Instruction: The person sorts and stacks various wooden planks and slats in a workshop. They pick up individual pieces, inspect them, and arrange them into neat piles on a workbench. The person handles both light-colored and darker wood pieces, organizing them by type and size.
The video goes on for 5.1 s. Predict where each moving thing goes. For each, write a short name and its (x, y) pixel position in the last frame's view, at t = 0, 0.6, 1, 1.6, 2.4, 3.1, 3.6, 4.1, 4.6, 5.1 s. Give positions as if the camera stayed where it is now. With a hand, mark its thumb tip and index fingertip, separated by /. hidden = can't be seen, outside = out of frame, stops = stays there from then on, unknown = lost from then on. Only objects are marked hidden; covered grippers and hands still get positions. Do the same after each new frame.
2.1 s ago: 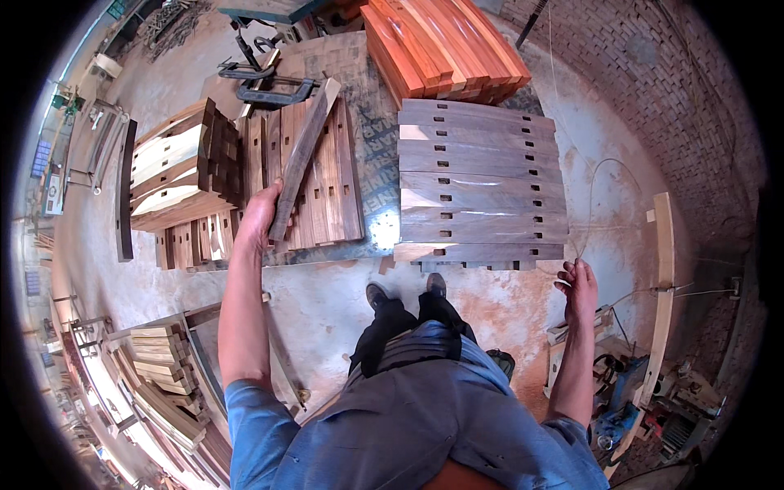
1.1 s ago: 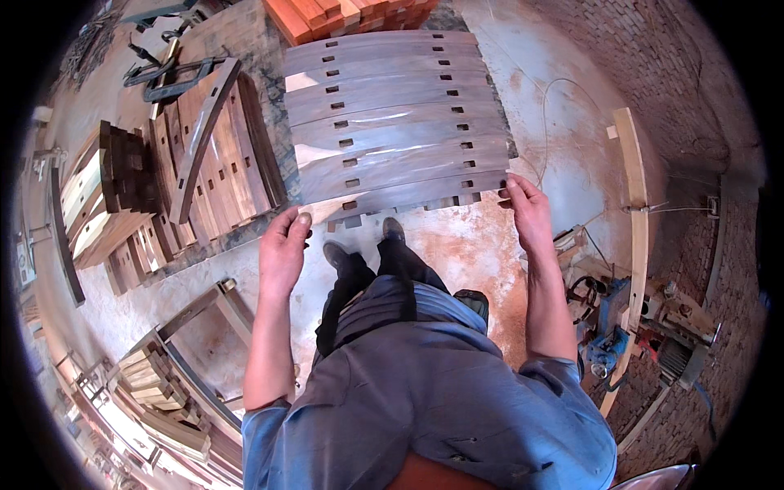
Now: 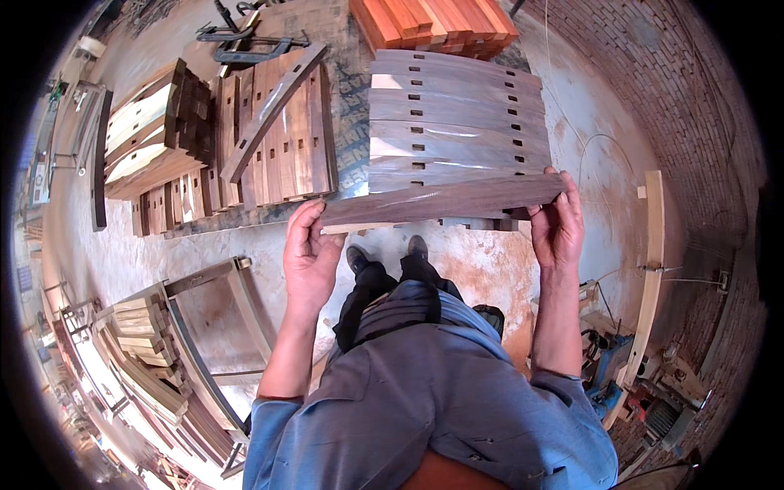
dark slotted slat with pale corner: (441, 201) (389, 185) (359, 173) (347, 199) (93, 165) (94, 171) (101, 159) stops
left hand: (338, 238)/(321, 206) (304, 244)/(284, 215) (285, 242)/(270, 221) (296, 272)/(314, 256) (108, 193)/(133, 169) (114, 224)/(125, 208) (105, 216)/(116, 196) (110, 226)/(123, 212) (355, 191)/(353, 186) (353, 194)/(356, 188)
right hand: (563, 193)/(562, 173) (510, 139)/(508, 114) (465, 102)/(460, 84) (398, 63)/(390, 81) (464, 135)/(448, 128) (528, 160)/(514, 154) (545, 184)/(533, 177) (562, 211)/(565, 204) (543, 196)/(542, 193) (559, 201)/(552, 196)

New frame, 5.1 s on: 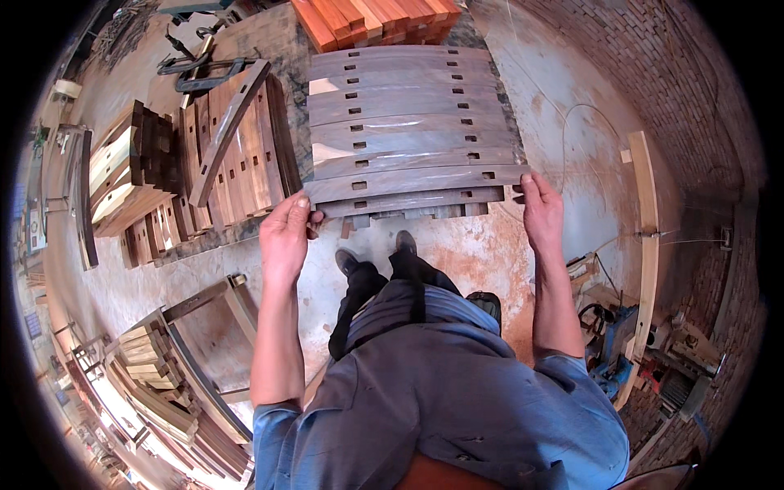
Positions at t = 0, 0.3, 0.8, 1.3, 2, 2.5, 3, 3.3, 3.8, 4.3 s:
dark slotted wooden slat: (414, 180) (411, 176) (373, 179) (251, 147) (244, 121) (241, 120) (229, 144) stops
left hand: (306, 202)/(310, 195) (297, 210)/(294, 188) (292, 244)/(274, 222) (213, 223)/(219, 221) (235, 175)/(207, 152) (231, 163)/(210, 139) (337, 220)/(315, 196) (339, 218)/(320, 193) (340, 217)/(320, 191) (336, 216)/(322, 201)
right hand: (525, 177)/(518, 173) (529, 164)/(524, 143) (485, 134)/(479, 110) (357, 82)/(358, 73) (537, 173)/(535, 164) (532, 184)/(531, 176) (501, 197)/(506, 185) (503, 196)/(509, 184) (502, 196)/(507, 180) (506, 196)/(501, 187)

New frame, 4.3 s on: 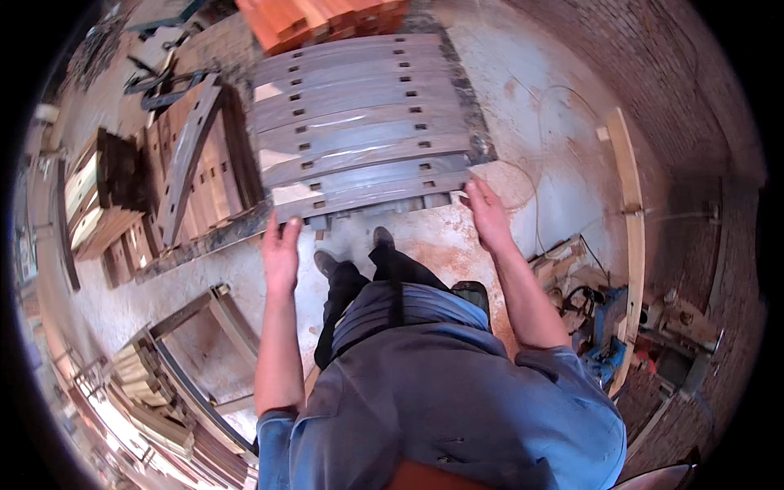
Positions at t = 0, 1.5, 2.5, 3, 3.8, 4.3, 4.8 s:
left hand: (295, 220)/(282, 205) (265, 215)/(271, 210) (259, 217)/(262, 211) (261, 220)/(265, 213) (266, 221)/(267, 215) stops
right hand: (469, 183)/(465, 174) (466, 175)/(455, 166) (446, 145)/(439, 133) (448, 122)/(442, 110) (437, 87)/(432, 78) (435, 68)/(430, 59) (444, 125)/(434, 122)

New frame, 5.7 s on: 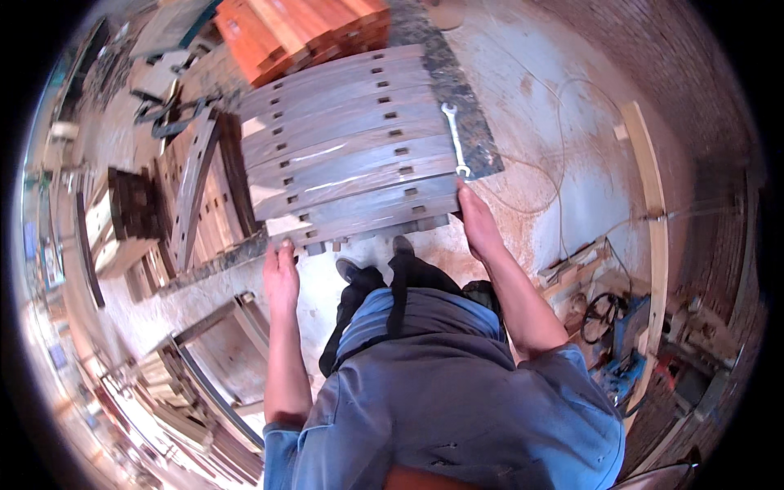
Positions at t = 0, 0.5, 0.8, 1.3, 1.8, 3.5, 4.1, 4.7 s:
dark slotted wooden slat: (353, 183) (353, 183) (353, 183) (353, 183) (353, 182) (247, 202) (215, 197) (202, 209)
left hand: (285, 243)/(280, 238) (296, 236)/(278, 219) (300, 233)/(284, 215) (275, 234)/(263, 221) (263, 209)/(261, 204) (204, 287)/(207, 280) (194, 273)/(198, 265) (259, 205)/(254, 194)
right hand: (462, 189)/(452, 182) (469, 184)/(467, 172) (466, 183)/(467, 172) (472, 178)/(475, 166) (458, 161)/(460, 154) (377, 132)/(362, 118) (473, 151)/(459, 144) (453, 141)/(460, 130)

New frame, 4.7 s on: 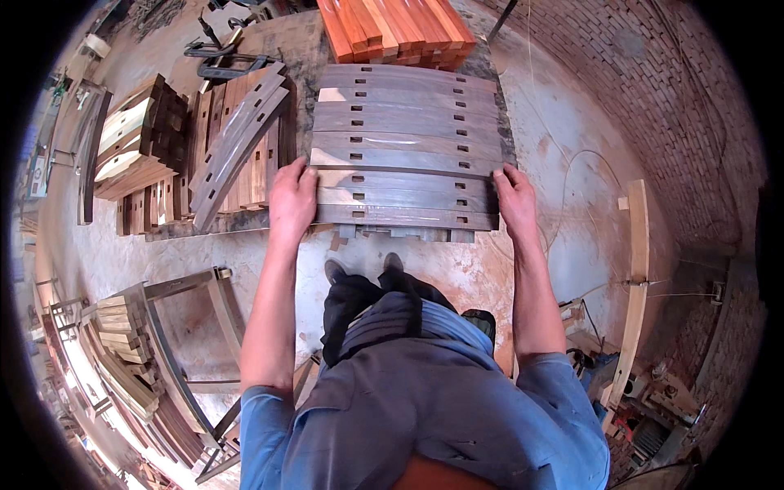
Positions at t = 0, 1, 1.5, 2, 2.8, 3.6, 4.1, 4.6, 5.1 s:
dark slotted wooden slat: (407, 159) (225, 133) (106, 156) (97, 159) (97, 147) (96, 154) stops
dark slotted wooden slat: (407, 141) (407, 141) (407, 141) (407, 141) (407, 141) (409, 151) (412, 151) (396, 145) (374, 159)
left hand: (308, 172)/(302, 161) (160, 233)/(163, 221) (98, 222)/(104, 214) (89, 224)/(87, 236) (98, 166)/(91, 160) (329, 145)/(317, 144) (315, 152)/(304, 144) (292, 166)/(279, 146) (268, 186)/(266, 169)
right hand: (499, 172)/(503, 165) (432, 104)/(423, 85) (448, 150)/(438, 144) (454, 172)/(446, 168) (487, 197)/(484, 190) (504, 165)/(506, 165) (510, 168)/(509, 162) (512, 157)/(509, 142) (497, 143)/(486, 134)

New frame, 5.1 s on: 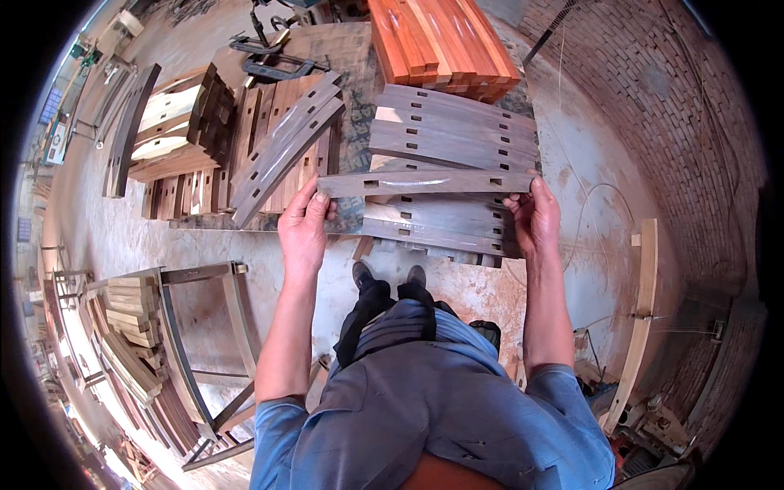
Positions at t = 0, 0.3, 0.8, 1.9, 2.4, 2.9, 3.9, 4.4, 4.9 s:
dark slotted wooden slat: (426, 183) (414, 181) (436, 80) (429, 45) (417, 56) (395, 70) (369, 141) (374, 158) (350, 154)
left hand: (322, 194)/(320, 177) (314, 200)/(310, 182) (500, 282)/(508, 250) (498, 321)/(517, 313) (512, 278)/(522, 251) (515, 272)/(515, 241) (268, 195)/(249, 176) (293, 217)/(273, 194) (293, 231)/(269, 192)
right hand: (535, 179)/(525, 169) (528, 168)/(514, 161) (544, 118)/(529, 109) (526, 88)/(505, 79) (523, 98)/(504, 89) (508, 93)/(491, 87) (493, 110)/(474, 105) (492, 116)/(479, 103) (447, 92)/(435, 88)

